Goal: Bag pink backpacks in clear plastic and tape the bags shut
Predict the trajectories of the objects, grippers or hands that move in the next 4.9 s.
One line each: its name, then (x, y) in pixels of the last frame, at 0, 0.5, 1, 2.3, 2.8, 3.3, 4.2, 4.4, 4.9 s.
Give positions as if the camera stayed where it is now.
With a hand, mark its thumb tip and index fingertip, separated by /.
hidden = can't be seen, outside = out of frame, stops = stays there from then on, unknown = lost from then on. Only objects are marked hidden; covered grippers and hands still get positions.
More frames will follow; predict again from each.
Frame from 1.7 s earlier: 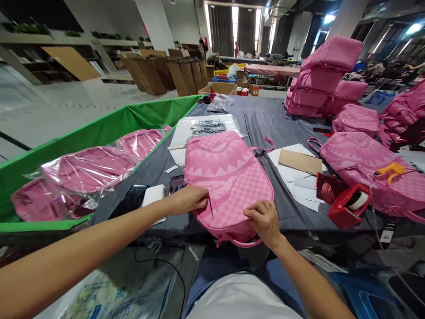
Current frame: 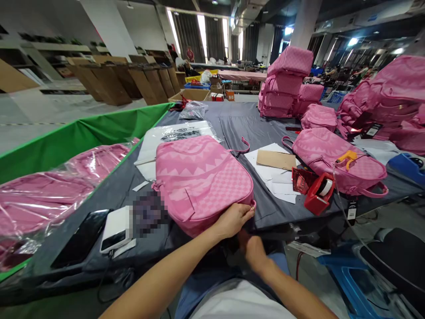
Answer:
pink patterned backpack: (203, 182) (205, 182) (201, 185) hidden (198, 184) (198, 178) (198, 178) (198, 178) (188, 177)
white tissue paper sheet: hidden hidden hidden hidden (280, 186) (277, 173) (251, 245) (271, 262) (257, 251)
left hand: (257, 207)/(249, 217) (238, 234)/(239, 235) (245, 238)/(244, 244) unknown

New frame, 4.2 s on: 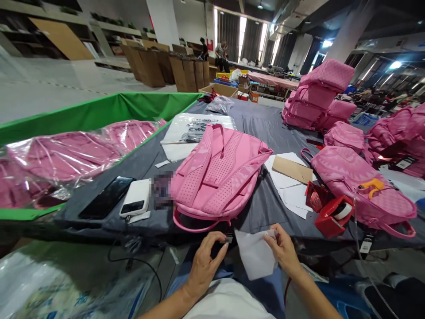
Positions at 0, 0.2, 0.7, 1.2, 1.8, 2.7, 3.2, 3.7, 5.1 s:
pink patterned backpack: (219, 173) (219, 173) (214, 171) (212, 171) (213, 172) (210, 171) (208, 171) (206, 171) hidden
white tissue paper sheet: (256, 253) (274, 277) (259, 261) (228, 233) (228, 236) (230, 232) (231, 231) (224, 249) hidden
left hand: (227, 244)/(226, 240) (233, 232)/(229, 225) (231, 238)/(230, 245) (222, 245)/(232, 239) (203, 236)/(205, 233) (224, 222)/(223, 219) (227, 219)/(226, 217) (223, 230)/(218, 230) unknown
right hand: (264, 235)/(268, 238) (265, 268)/(270, 267) (244, 233)/(252, 237) (227, 230)/(231, 225) (231, 228)/(233, 226) (235, 221)/(240, 221) (238, 213)/(235, 214) (222, 222)/(218, 228) unknown

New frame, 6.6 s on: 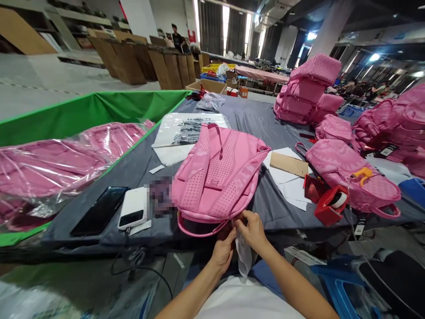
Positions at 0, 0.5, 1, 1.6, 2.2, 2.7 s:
pink patterned backpack: (217, 173) (209, 181) (209, 178) (210, 179) (219, 171) (218, 171)
right hand: (235, 220)/(236, 224) (326, 218)/(322, 220) (338, 208)/(336, 213) (319, 216)/(324, 224) (240, 223)/(239, 224) (243, 221)/(240, 217)

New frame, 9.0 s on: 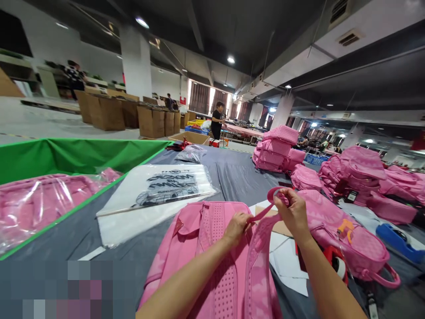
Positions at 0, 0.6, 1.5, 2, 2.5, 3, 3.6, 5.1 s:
pink patterned backpack: (212, 266) (219, 286) (213, 280) (221, 284) outside (216, 299) (208, 285) (203, 275)
left hand: (254, 222)/(256, 216) (240, 219)/(244, 222) (211, 310)/(208, 313) (213, 215)/(213, 208) (206, 255)/(214, 241) (232, 240)/(221, 221) (218, 249)/(214, 228) unknown
right hand: (274, 196)/(275, 198) (258, 200)/(259, 188) (225, 211)/(227, 201) (229, 215)/(230, 208) (235, 248)/(233, 238) (223, 226)/(224, 218) (230, 221)/(224, 215) (194, 219)/(194, 218)

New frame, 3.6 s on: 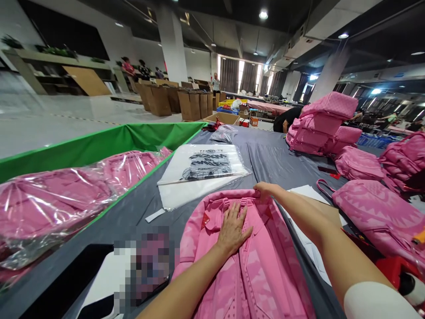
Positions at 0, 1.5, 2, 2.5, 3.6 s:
pink patterned backpack: (242, 257) (238, 247) (236, 245) (239, 244) (239, 248)
right hand: (262, 203)/(257, 196) (229, 197)/(229, 195) (218, 196)/(214, 191) (223, 223)/(219, 211) outside

